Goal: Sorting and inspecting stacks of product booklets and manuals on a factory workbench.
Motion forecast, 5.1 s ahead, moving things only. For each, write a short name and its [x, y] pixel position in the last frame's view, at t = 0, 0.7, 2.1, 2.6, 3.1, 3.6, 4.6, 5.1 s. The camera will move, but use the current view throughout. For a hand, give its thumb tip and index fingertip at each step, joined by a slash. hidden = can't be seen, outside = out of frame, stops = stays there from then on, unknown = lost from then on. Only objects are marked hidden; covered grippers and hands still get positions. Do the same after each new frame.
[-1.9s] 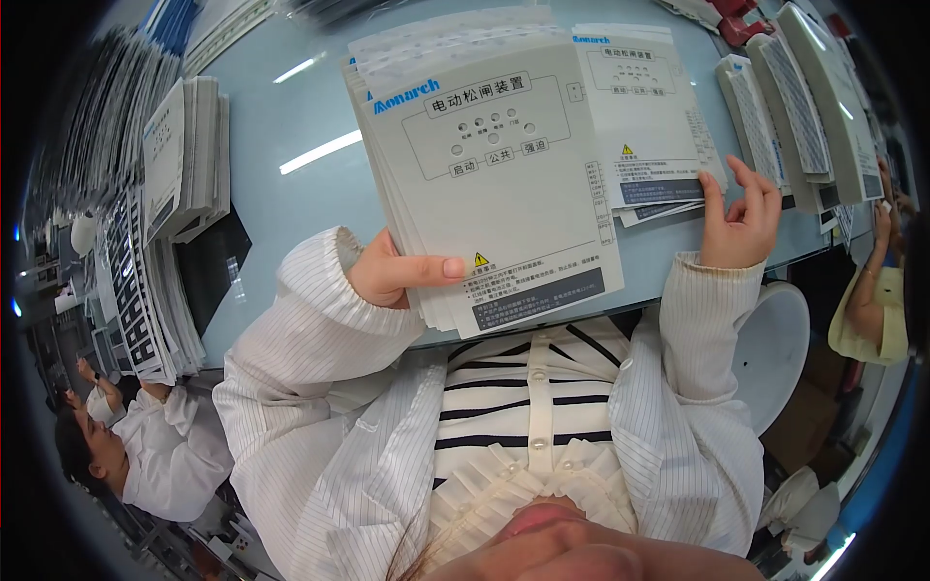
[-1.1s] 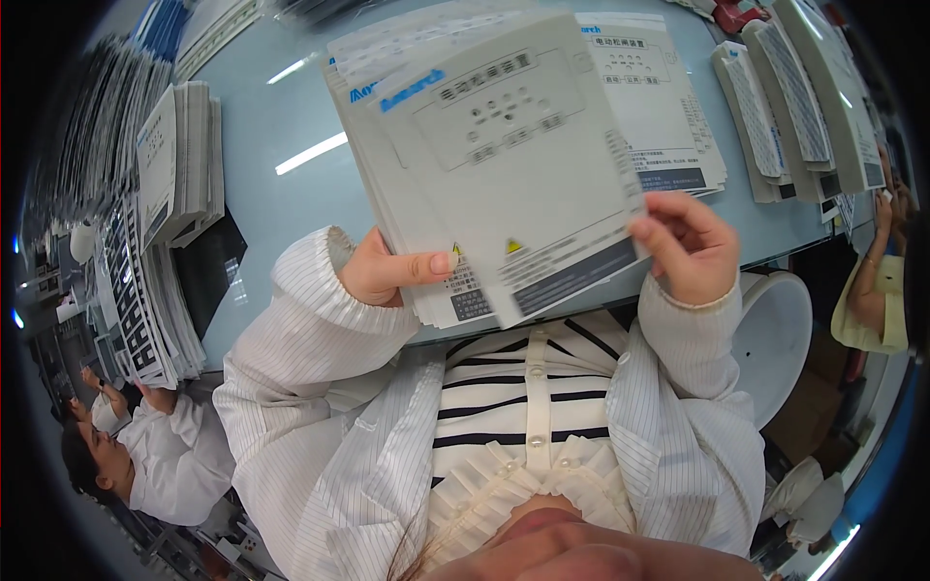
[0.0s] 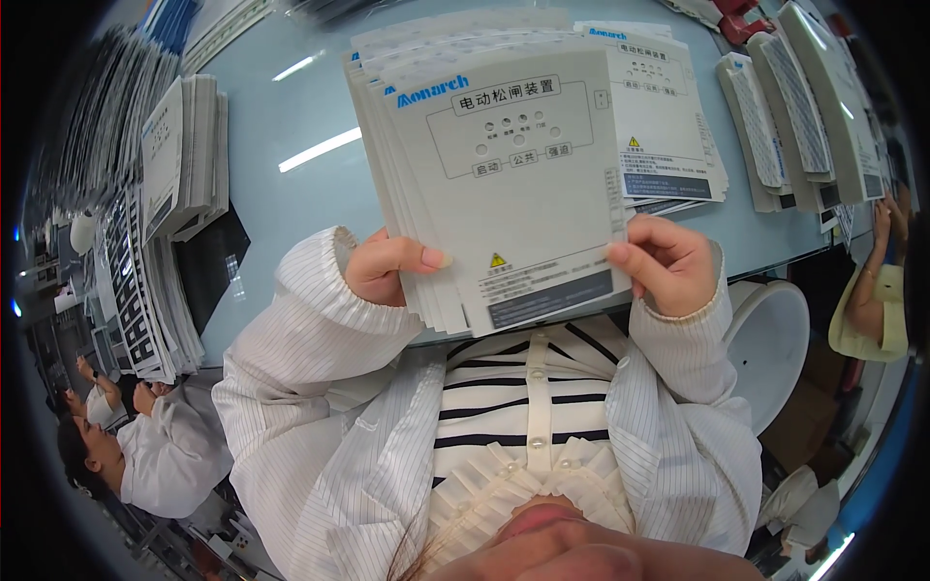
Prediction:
white Monarch panel sheet: [511, 189] [656, 115] hidden hidden hidden hidden hidden hidden
white Monarch panel sheet: hidden [509, 192] [654, 120] hidden hidden hidden hidden hidden
white Monarch panel sheet: hidden hidden [503, 185] [670, 102] [661, 116] [661, 116] hidden hidden
white Monarch panel sheet: hidden hidden hidden [488, 182] [495, 184] [538, 172] [661, 121] hidden
white Monarch panel sheet: hidden hidden hidden hidden hidden hidden [509, 186] [656, 120]
left hand: [440, 260]/[476, 206] [451, 260]/[476, 205] [449, 255]/[475, 207] [414, 242]/[470, 214] [436, 242]/[470, 212] [434, 242]/[470, 212] [449, 246]/[478, 204] [451, 242]/[477, 206]
right hand: [616, 249]/[617, 246] [662, 209]/[673, 191] [605, 267]/[606, 237] [728, 173]/[735, 159] [619, 248]/[628, 233] [649, 221]/[647, 211] [620, 247]/[618, 245] [720, 174]/[732, 162]

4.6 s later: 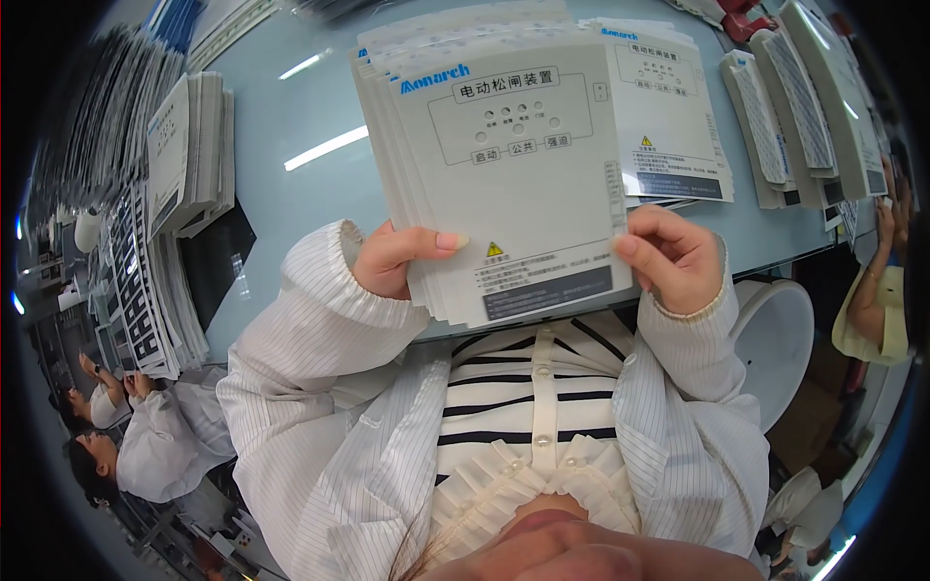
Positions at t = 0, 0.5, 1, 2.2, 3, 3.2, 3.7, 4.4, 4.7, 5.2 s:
white Monarch panel sheet: [516, 180] [660, 117] [664, 122] hidden hidden hidden hidden hidden hidden hidden
white Monarch panel sheet: hidden [503, 175] [507, 174] [657, 112] hidden hidden hidden hidden hidden hidden
white Monarch panel sheet: hidden hidden hidden [504, 179] [659, 111] [656, 111] [656, 111] hidden hidden hidden
white Monarch panel sheet: hidden hidden hidden hidden [500, 177] [497, 178] [522, 174] [658, 103] [658, 103] hidden
white Monarch panel sheet: hidden hidden hidden hidden hidden hidden hidden [504, 172] [508, 166] [677, 93]
left hand: [456, 240]/[484, 199] [458, 236]/[483, 201] [458, 235]/[480, 191] [430, 233]/[480, 203] [437, 225]/[475, 206] [441, 231]/[477, 206] [453, 233]/[484, 206] [458, 221]/[484, 193] [449, 202]/[477, 180] [451, 200]/[482, 173]
right hand: [625, 241]/[623, 240] [725, 170]/[736, 158] [609, 251]/[609, 243] [624, 231]/[630, 220] [720, 161]/[734, 149] [660, 209]/[670, 194] [637, 231]/[631, 223] [687, 185]/[698, 168] [612, 251]/[615, 223] [732, 165]/[737, 149]

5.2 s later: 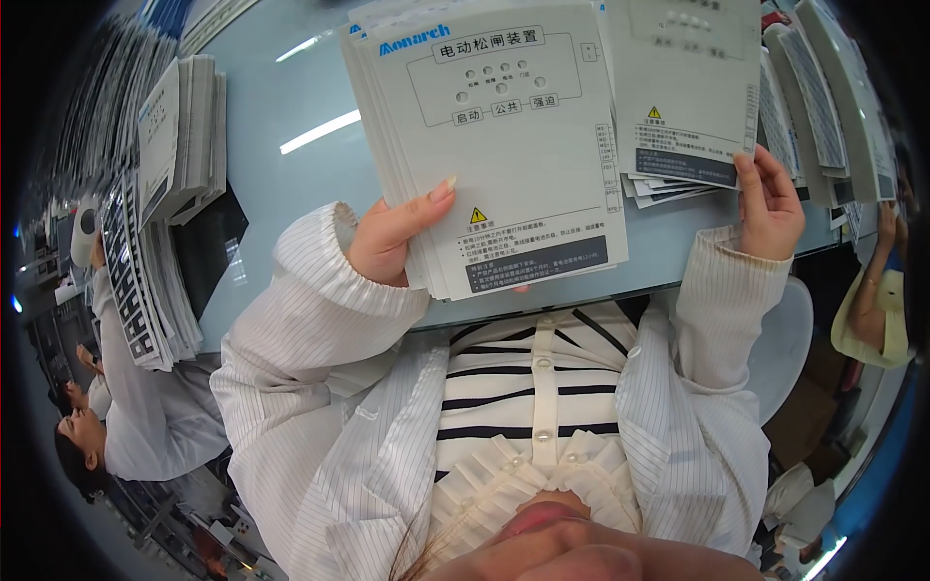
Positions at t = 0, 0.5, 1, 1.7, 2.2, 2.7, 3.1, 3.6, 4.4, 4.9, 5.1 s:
stack of printed Monarch panels: [491, 145] [491, 150] [492, 148] [493, 158] [493, 151] [489, 154] [465, 153] [490, 151] [478, 148] [493, 147] [497, 148]
white Monarch panel sheet: [503, 145] [501, 153] [652, 97] [664, 96] hidden hidden hidden hidden hidden hidden hidden
white Monarch panel sheet: hidden hidden [498, 152] [511, 163] [672, 89] [664, 93] [664, 93] hidden hidden hidden hidden
white Monarch panel sheet: hidden hidden hidden hidden [501, 154] [503, 157] [525, 148] [671, 89] hidden hidden hidden
white Monarch panel sheet: hidden hidden hidden hidden hidden hidden hidden [502, 152] [626, 111] [668, 89] [672, 91]
white Monarch panel sheet: hidden hidden hidden hidden hidden hidden hidden hidden [496, 148] [511, 148] [515, 148]
left hand: [450, 185]/[482, 156] [409, 189]/[470, 176] [407, 190]/[474, 175] [437, 199]/[478, 181] [440, 193]/[480, 178] [450, 198]/[473, 172] [444, 188]/[471, 168] [411, 182]/[470, 173] [427, 180]/[486, 167] stops
right hand: [740, 156]/[745, 140] [652, 206]/[661, 177] [706, 170]/[709, 149] [621, 237]/[627, 224] [725, 152]/[725, 139] [670, 191]/[682, 173] [646, 208]/[645, 193] [735, 152]/[750, 142] [705, 180]/[704, 164] [716, 158]/[730, 147] [626, 227]/[627, 216]

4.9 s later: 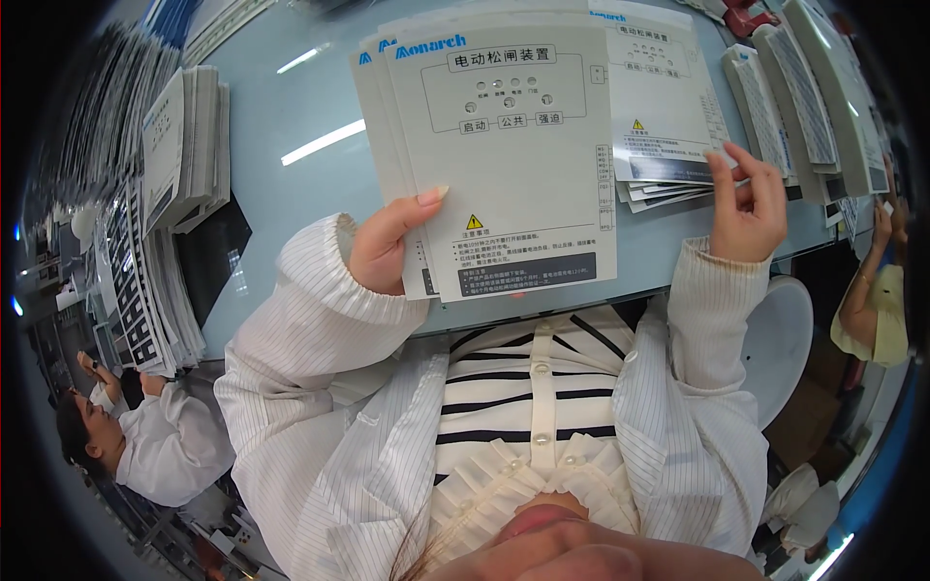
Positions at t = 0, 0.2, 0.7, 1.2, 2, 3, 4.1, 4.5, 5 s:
white Monarch panel sheet: [509, 157] [512, 157] [666, 88] [656, 100] hidden hidden hidden hidden hidden
white Monarch panel sheet: hidden hidden [492, 141] [498, 141] [665, 95] hidden hidden hidden hidden
white Monarch panel sheet: hidden hidden hidden hidden [479, 156] [653, 109] stops
thick stack of Monarch panels: [166, 144] [166, 144] [166, 144] [166, 144] [166, 144] [166, 144] [167, 138] [150, 142] [118, 91]
left hand: [429, 193]/[481, 182] [432, 189]/[484, 181] [429, 181]/[481, 175] [436, 184]/[486, 175] [378, 153]/[464, 141] [387, 158]/[418, 89] [194, 158]/[151, 151] [177, 162]/[128, 170] [172, 126]/[90, 136]
right hand: [709, 163]/[723, 151] [621, 232]/[621, 222] [723, 162]/[722, 146] [645, 208]/[654, 185] [718, 164]/[734, 150] [734, 155]/[742, 137] [734, 167]/[738, 157] [725, 169]/[728, 158] [516, 239]/[518, 210]

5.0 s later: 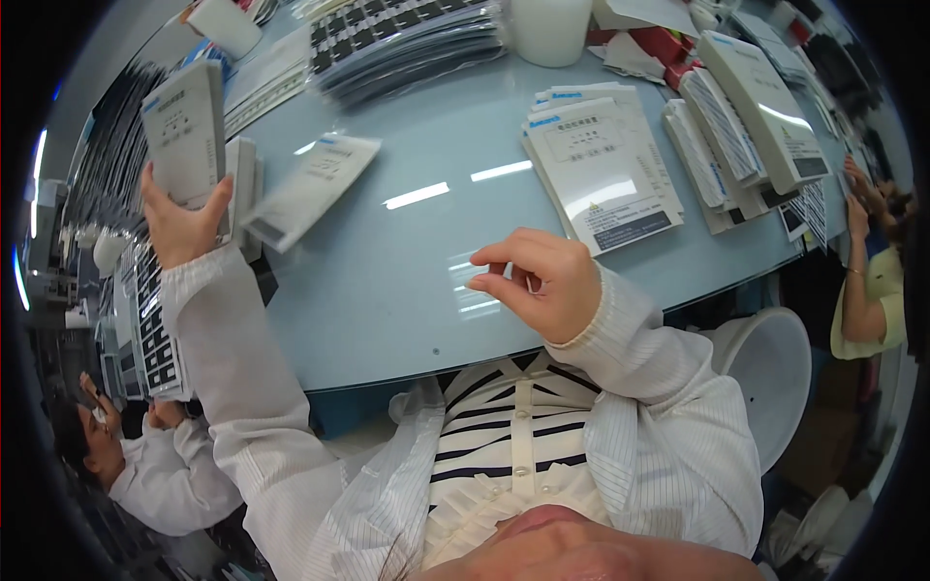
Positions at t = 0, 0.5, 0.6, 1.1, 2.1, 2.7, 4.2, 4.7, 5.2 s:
thick stack of Monarch panels: [186, 138] [463, 193] [482, 194] [458, 230] [446, 229] [456, 232] [455, 238] stops
white Monarch panel sheet: hidden hidden hidden [455, 230] [449, 229] [463, 232] [600, 161] hidden hidden
white Monarch panel sheet: hidden hidden hidden hidden hidden hidden [462, 236] [596, 165] [592, 161]
left hand: [226, 183]/[152, 166] [457, 292]/[394, 173] [470, 299]/[408, 174] [410, 273]/[469, 253] [406, 283]/[462, 241] [404, 286]/[451, 245] [414, 288]/[449, 256] [421, 287]/[449, 259] [428, 286]/[449, 254]
right hand: [487, 286]/[488, 264] [457, 271]/[462, 222] [492, 252]/[498, 211] [502, 248]/[490, 209] [550, 300]/[554, 292] [557, 304]/[555, 302] [560, 298]/[564, 294] [668, 216]/[668, 203] [586, 269]/[590, 257]

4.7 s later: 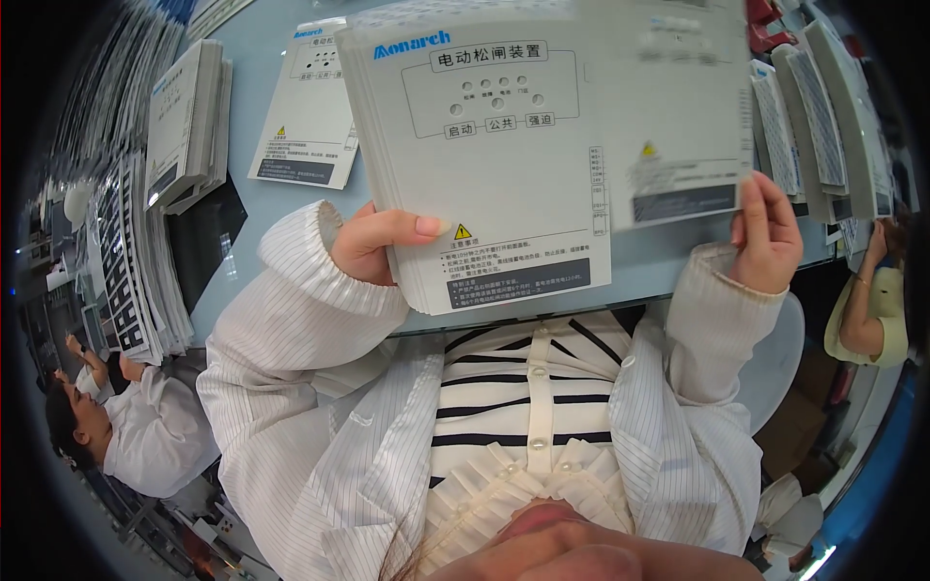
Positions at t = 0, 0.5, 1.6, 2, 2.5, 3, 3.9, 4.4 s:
white Monarch panel sheet: [494, 163] [503, 164] [689, 107] [689, 107] hidden hidden hidden hidden
white Monarch panel sheet: hidden hidden [499, 157] [520, 157] [696, 96] [686, 102] hidden hidden
white Monarch panel sheet: hidden hidden hidden hidden [498, 166] [497, 167] [690, 108] [690, 108]
white Monarch panel sheet: hidden hidden hidden hidden hidden hidden [504, 162] [526, 165]
right hand: [740, 187]/[740, 171] [646, 227]/[652, 213] [652, 241]/[663, 202] [637, 240]/[647, 208] [743, 177]/[759, 164] [611, 267]/[613, 229] [721, 198]/[743, 177] [642, 241]/[649, 209]

